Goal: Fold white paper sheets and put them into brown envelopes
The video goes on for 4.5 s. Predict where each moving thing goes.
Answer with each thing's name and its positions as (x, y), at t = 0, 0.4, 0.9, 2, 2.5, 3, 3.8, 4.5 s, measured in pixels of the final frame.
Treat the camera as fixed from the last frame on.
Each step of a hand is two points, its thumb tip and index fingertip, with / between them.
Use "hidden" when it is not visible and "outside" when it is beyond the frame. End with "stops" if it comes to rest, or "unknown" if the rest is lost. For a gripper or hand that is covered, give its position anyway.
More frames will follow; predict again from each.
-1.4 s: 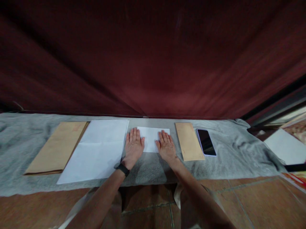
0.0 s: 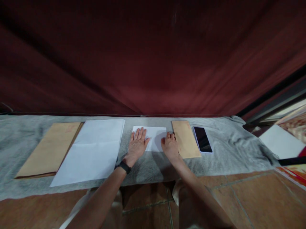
folded white paper sheet: (149, 139) (149, 139) (149, 139) (149, 142) (150, 142) (149, 142) (150, 142) (158, 134)
left hand: (148, 139)/(146, 130) (148, 139)/(146, 130) (143, 139)/(139, 131) (150, 144)/(150, 135) (148, 141)/(149, 132) (144, 139)/(139, 130) (141, 139)/(135, 131) (144, 136)/(141, 127)
right hand: (164, 139)/(167, 134) (164, 138)/(163, 138) (164, 140)/(162, 138) (155, 139)/(152, 134) (150, 139)/(151, 132) (155, 139)/(159, 130) (166, 141)/(169, 136) (170, 132)/(169, 133)

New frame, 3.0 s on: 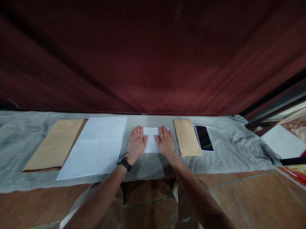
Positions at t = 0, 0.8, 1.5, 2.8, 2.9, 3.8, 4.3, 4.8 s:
folded white paper sheet: (151, 140) (152, 140) (160, 132) (150, 139) stops
left hand: (146, 137)/(141, 128) (143, 136)/(137, 128) (146, 134)/(143, 125) (154, 149)/(160, 154) (157, 149)/(161, 159) (151, 141)/(152, 132) (147, 138)/(144, 129) (153, 141)/(152, 130)
right hand: (156, 136)/(160, 128) (167, 139)/(171, 134) (172, 130)/(171, 131) (166, 138)/(166, 130) (164, 137)/(163, 130) (151, 136)/(151, 130) (156, 138)/(160, 129) (158, 139)/(163, 130)

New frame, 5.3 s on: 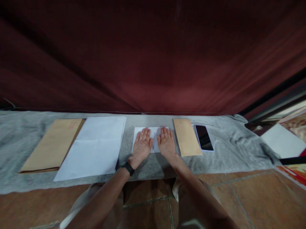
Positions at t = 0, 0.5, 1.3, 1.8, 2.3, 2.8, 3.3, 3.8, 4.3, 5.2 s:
left hand: (151, 140)/(150, 131) (147, 139)/(147, 130) (141, 139)/(138, 129) (151, 144)/(152, 134) (148, 140)/(150, 131) (147, 138)/(146, 129) (145, 137)/(142, 128) (152, 138)/(149, 129) (155, 140)/(155, 131) (150, 139)/(150, 130)
right hand: (158, 137)/(160, 129) (152, 138)/(153, 129) (158, 139)/(163, 130) (151, 139)/(153, 130) (151, 136)/(153, 129) (156, 137)/(161, 129) (158, 139)/(165, 130) (160, 142)/(167, 132) (160, 139)/(165, 131) (154, 139)/(155, 131)

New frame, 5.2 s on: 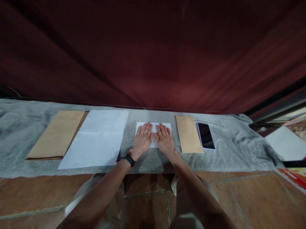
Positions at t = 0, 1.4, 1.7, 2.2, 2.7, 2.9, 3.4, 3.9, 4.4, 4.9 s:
folded white paper sheet: (154, 135) (154, 135) (154, 135) (154, 131) (148, 135) (149, 140) (149, 137) (152, 137) stops
left hand: (152, 135)/(152, 126) (154, 144)/(153, 134) (142, 133)/(139, 125) (141, 132)/(139, 129) (150, 151)/(150, 150) (145, 188)/(156, 184) (138, 151)/(142, 140) (141, 139)/(136, 143) (143, 139)/(141, 141) (142, 140)/(140, 134)
right hand: (155, 135)/(157, 126) (158, 139)/(159, 130) (154, 145)/(154, 134) (154, 145)/(148, 136) (160, 144)/(150, 136) (162, 149)/(149, 145) (161, 143)/(158, 144) (165, 140)/(166, 131) (149, 148)/(150, 137) (151, 148)/(155, 137)

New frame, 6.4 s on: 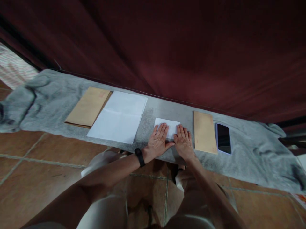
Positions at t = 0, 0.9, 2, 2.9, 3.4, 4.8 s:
left hand: (174, 144)/(168, 127) (167, 142)/(164, 127) (167, 133)/(170, 123) (164, 130)/(165, 120) (164, 132)/(168, 124) (161, 130)/(161, 120)
right hand: (176, 137)/(177, 127) (167, 136)/(166, 126) (172, 134)/(176, 125) (175, 133)/(179, 125) (168, 134)/(170, 125) (180, 130)/(179, 127)

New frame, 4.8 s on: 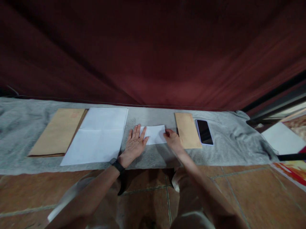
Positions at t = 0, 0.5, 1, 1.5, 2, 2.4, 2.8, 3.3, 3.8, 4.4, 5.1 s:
left hand: (147, 138)/(145, 128) (147, 134)/(143, 124) (141, 133)/(136, 120) (141, 133)/(137, 120) (140, 134)/(143, 124) (140, 134)/(144, 125) (140, 134)/(144, 125) (155, 144)/(155, 134) (151, 143)/(150, 133) (149, 143)/(149, 132) (157, 145)/(155, 130)
right hand: (165, 134)/(164, 131) (164, 136)/(164, 139) (163, 135)/(164, 138) (164, 135)/(163, 138) (164, 135)/(165, 130) (152, 143)/(152, 133) (156, 141)/(157, 131) (158, 140)/(160, 131) (162, 138)/(164, 129) (164, 135)/(166, 133) (164, 129)/(165, 133)

